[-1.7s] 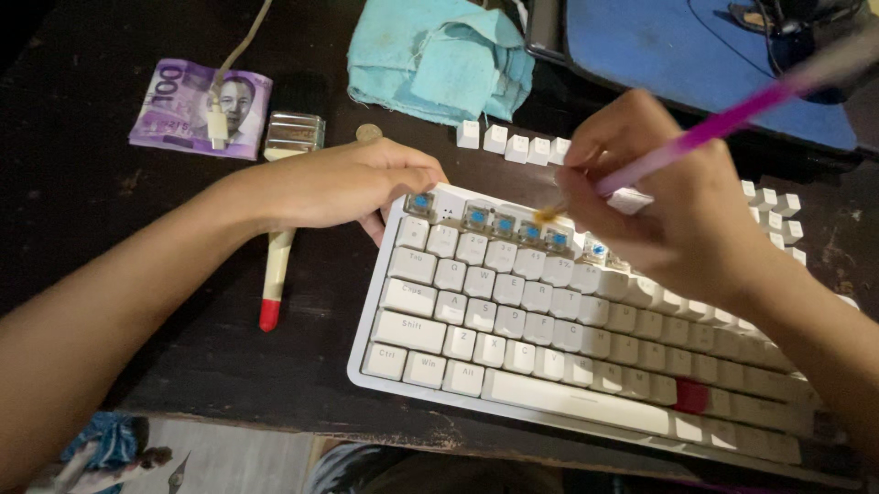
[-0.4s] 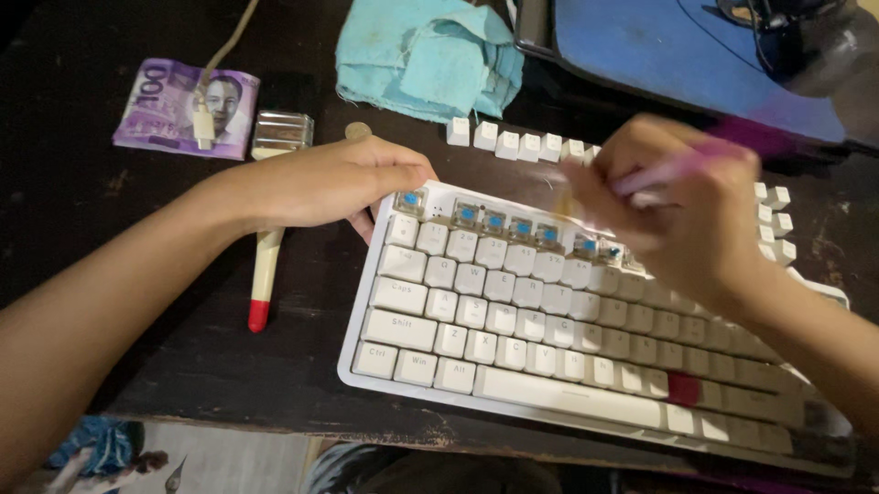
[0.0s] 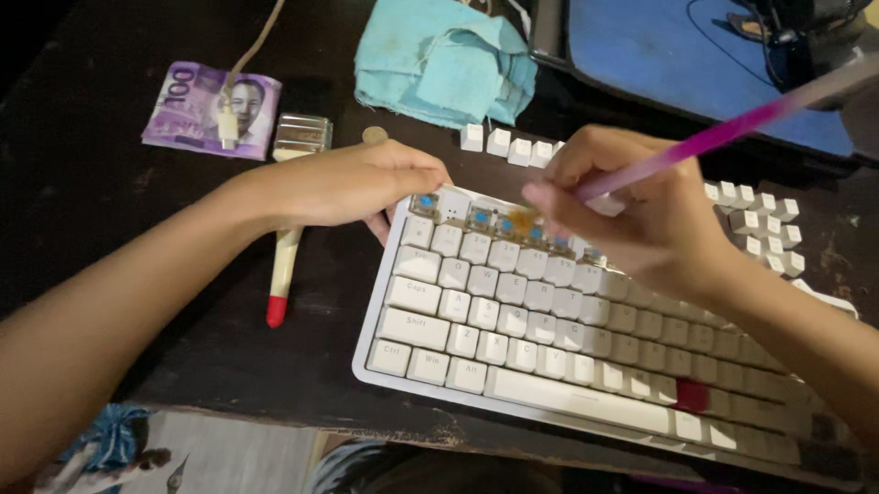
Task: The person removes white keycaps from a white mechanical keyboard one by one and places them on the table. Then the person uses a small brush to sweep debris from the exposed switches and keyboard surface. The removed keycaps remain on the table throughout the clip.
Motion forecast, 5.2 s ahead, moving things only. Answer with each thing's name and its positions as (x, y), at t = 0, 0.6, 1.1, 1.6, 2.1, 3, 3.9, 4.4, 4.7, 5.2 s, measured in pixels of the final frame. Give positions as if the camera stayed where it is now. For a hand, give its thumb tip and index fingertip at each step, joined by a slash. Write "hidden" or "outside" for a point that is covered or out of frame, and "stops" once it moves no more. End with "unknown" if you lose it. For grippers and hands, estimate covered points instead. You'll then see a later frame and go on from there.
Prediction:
thin pink-handled paintbrush: (714, 137) (688, 183) (690, 184) (696, 131) (703, 166) (680, 133) (731, 183) (684, 136) (682, 147) (665, 99)
right hand: (548, 196)/(566, 201) (518, 191)/(542, 200) (517, 200)/(543, 205) (525, 192)/(552, 203) (540, 211)/(564, 215) (568, 209)/(583, 221) (567, 196)/(573, 193) (516, 209)/(546, 195) (514, 176)/(538, 175) (498, 153)/(526, 161)

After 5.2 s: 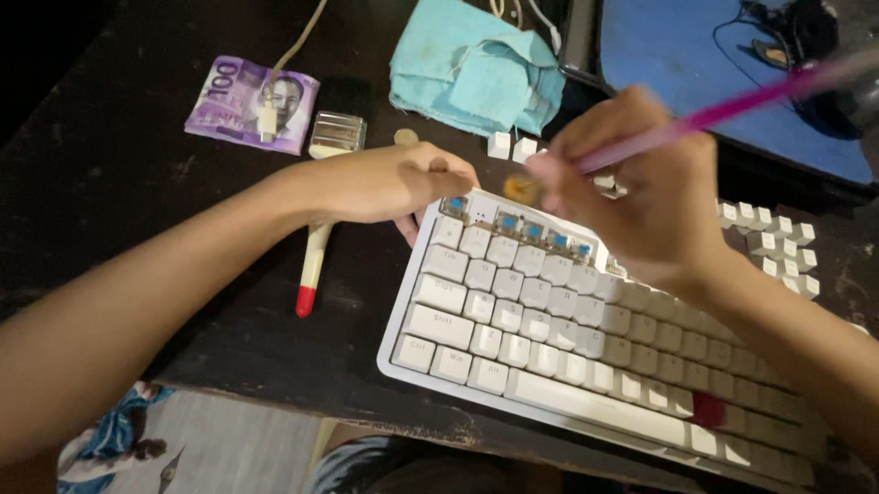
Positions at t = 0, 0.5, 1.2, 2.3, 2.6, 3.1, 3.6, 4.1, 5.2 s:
thin pink-handled paintbrush: (714, 115) (702, 167) (702, 179) (696, 174) (714, 147) (685, 138) (638, 127) (663, 127) (759, 183)
left hand: (474, 183)/(478, 216) (450, 188)/(473, 222) (469, 179)/(475, 221) (468, 191)/(478, 223) (478, 178)/(480, 218) (475, 184)/(477, 222) (468, 186)/(480, 216) (469, 179)/(474, 215) (475, 182)/(476, 222)
right hand: (541, 160)/(568, 169) (531, 193)/(565, 197) (517, 190)/(553, 194) (507, 192)/(534, 202) (546, 188)/(563, 186) (525, 188)/(559, 209) (540, 194)/(587, 219) (563, 205)/(597, 225) (616, 212)/(643, 247)

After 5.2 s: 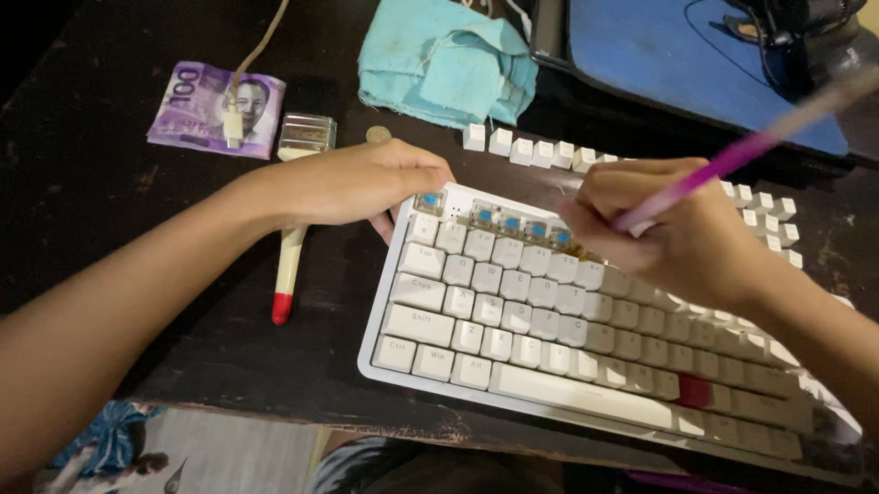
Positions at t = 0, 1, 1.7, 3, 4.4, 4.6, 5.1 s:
thin pink-handled paintbrush: (728, 162) (735, 214) (748, 167) (694, 121) (665, 126) (669, 106) (756, 173)
right hand: (590, 200)/(618, 233) (585, 184)/(603, 218) (563, 172)/(584, 202) (538, 211)/(570, 196) (554, 195)/(591, 216) (568, 170)/(599, 201) (583, 186)/(609, 217)

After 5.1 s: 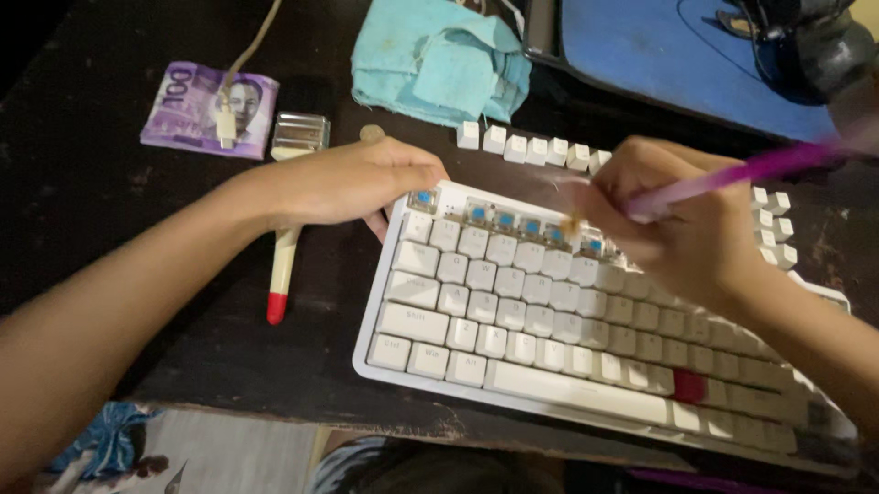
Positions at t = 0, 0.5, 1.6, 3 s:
thin pink-handled paintbrush: (749, 169) (710, 141) (648, 128) (595, 92)
right hand: (577, 183)/(603, 214) (549, 181)/(578, 213) (475, 169)/(527, 191) (482, 200)/(512, 197)

